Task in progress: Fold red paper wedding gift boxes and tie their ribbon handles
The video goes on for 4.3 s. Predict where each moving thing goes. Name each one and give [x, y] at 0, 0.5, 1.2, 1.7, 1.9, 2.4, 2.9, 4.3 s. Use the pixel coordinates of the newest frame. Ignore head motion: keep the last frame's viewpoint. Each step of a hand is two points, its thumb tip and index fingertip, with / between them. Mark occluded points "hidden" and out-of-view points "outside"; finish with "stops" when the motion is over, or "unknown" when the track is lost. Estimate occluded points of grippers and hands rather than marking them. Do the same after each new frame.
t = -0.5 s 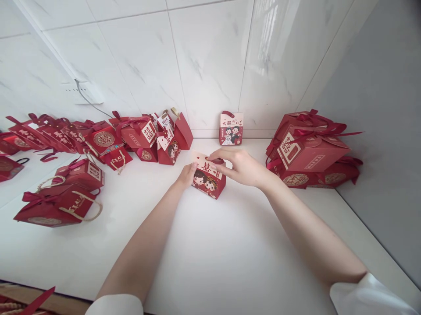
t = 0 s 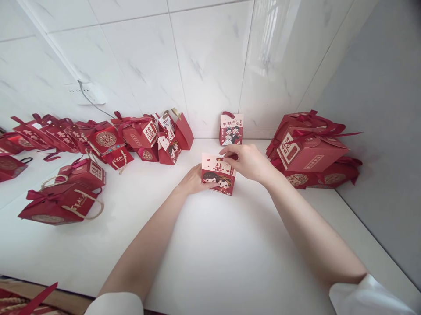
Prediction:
red cartoon-couple gift box with strap handle: [218, 175] [221, 174] [210, 160] [209, 160] [210, 159] [219, 164] [217, 165] [206, 156]
left hand: [218, 184]/[220, 167] [211, 178]/[211, 173] [195, 157]/[201, 159] [195, 157]/[201, 161] [194, 157]/[202, 162] [201, 161]/[203, 170] [200, 161]/[204, 168] [200, 161]/[202, 151]
right hand: [229, 159]/[221, 157] [225, 154]/[224, 148] [221, 159]/[218, 157] [220, 159]/[218, 158] [221, 157]/[218, 158] [229, 152]/[218, 155] [228, 153]/[217, 156] [215, 170]/[211, 154]

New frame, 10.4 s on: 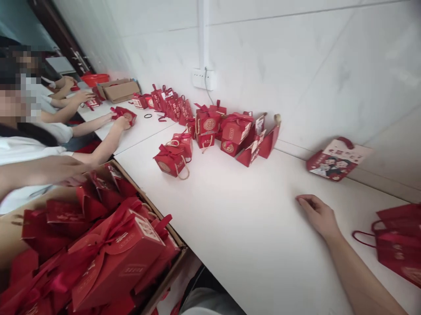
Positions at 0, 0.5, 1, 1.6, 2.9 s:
red cartoon-couple gift box with flower clasp: [251, 150] [251, 150] [263, 164] [279, 184] [296, 199]
right hand: [300, 200]/[298, 198] [300, 196]/[295, 195] [302, 195]/[296, 194] [346, 175]/[331, 170] [314, 182]/[301, 179]

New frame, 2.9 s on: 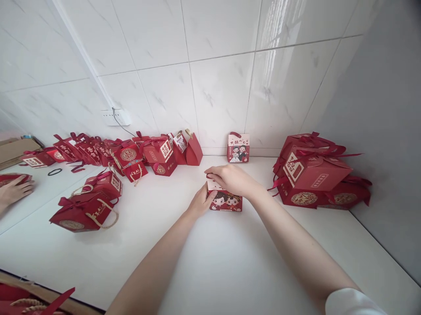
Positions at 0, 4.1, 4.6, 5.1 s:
red cartoon-couple gift box with flower clasp: [225, 195] [218, 182] stops
left hand: [215, 190]/[216, 182] [207, 181]/[210, 181] stops

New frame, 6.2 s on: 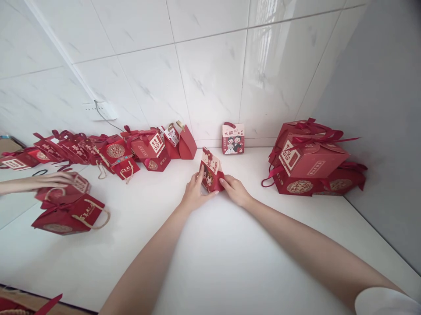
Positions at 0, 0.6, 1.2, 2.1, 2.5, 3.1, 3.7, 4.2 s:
left hand: [215, 191]/[202, 166] [197, 176]/[205, 172] [197, 171]/[209, 169] [202, 183]/[206, 168] [210, 185]/[206, 167] unknown
right hand: [220, 179]/[214, 175] [218, 183]/[214, 168] [217, 186]/[215, 169] [216, 189]/[215, 168] [219, 182]/[220, 165] [217, 184]/[223, 164] [224, 174]/[224, 166] [224, 174]/[222, 168]

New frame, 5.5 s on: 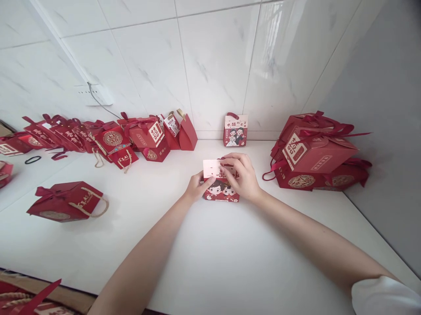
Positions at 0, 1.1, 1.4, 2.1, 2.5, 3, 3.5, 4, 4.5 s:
red cartoon-couple gift box with flower clasp: [220, 181] [221, 180] [220, 181] [219, 183] [221, 185] [219, 170] [218, 163] [218, 162] [216, 160]
left hand: [214, 177]/[216, 174] [215, 177]/[216, 173] [214, 170]/[210, 164] [219, 168]/[219, 171] [220, 168]/[220, 170] [208, 164]/[211, 163] [203, 161]/[210, 162] [202, 161]/[211, 162] [200, 160]/[200, 155]
right hand: [225, 169]/[221, 163] [228, 166]/[229, 157] [223, 165]/[228, 150] [224, 168]/[226, 172] [224, 168]/[227, 173] [230, 164]/[228, 157] [232, 165]/[226, 158] [232, 165]/[226, 159] [227, 175]/[227, 155]

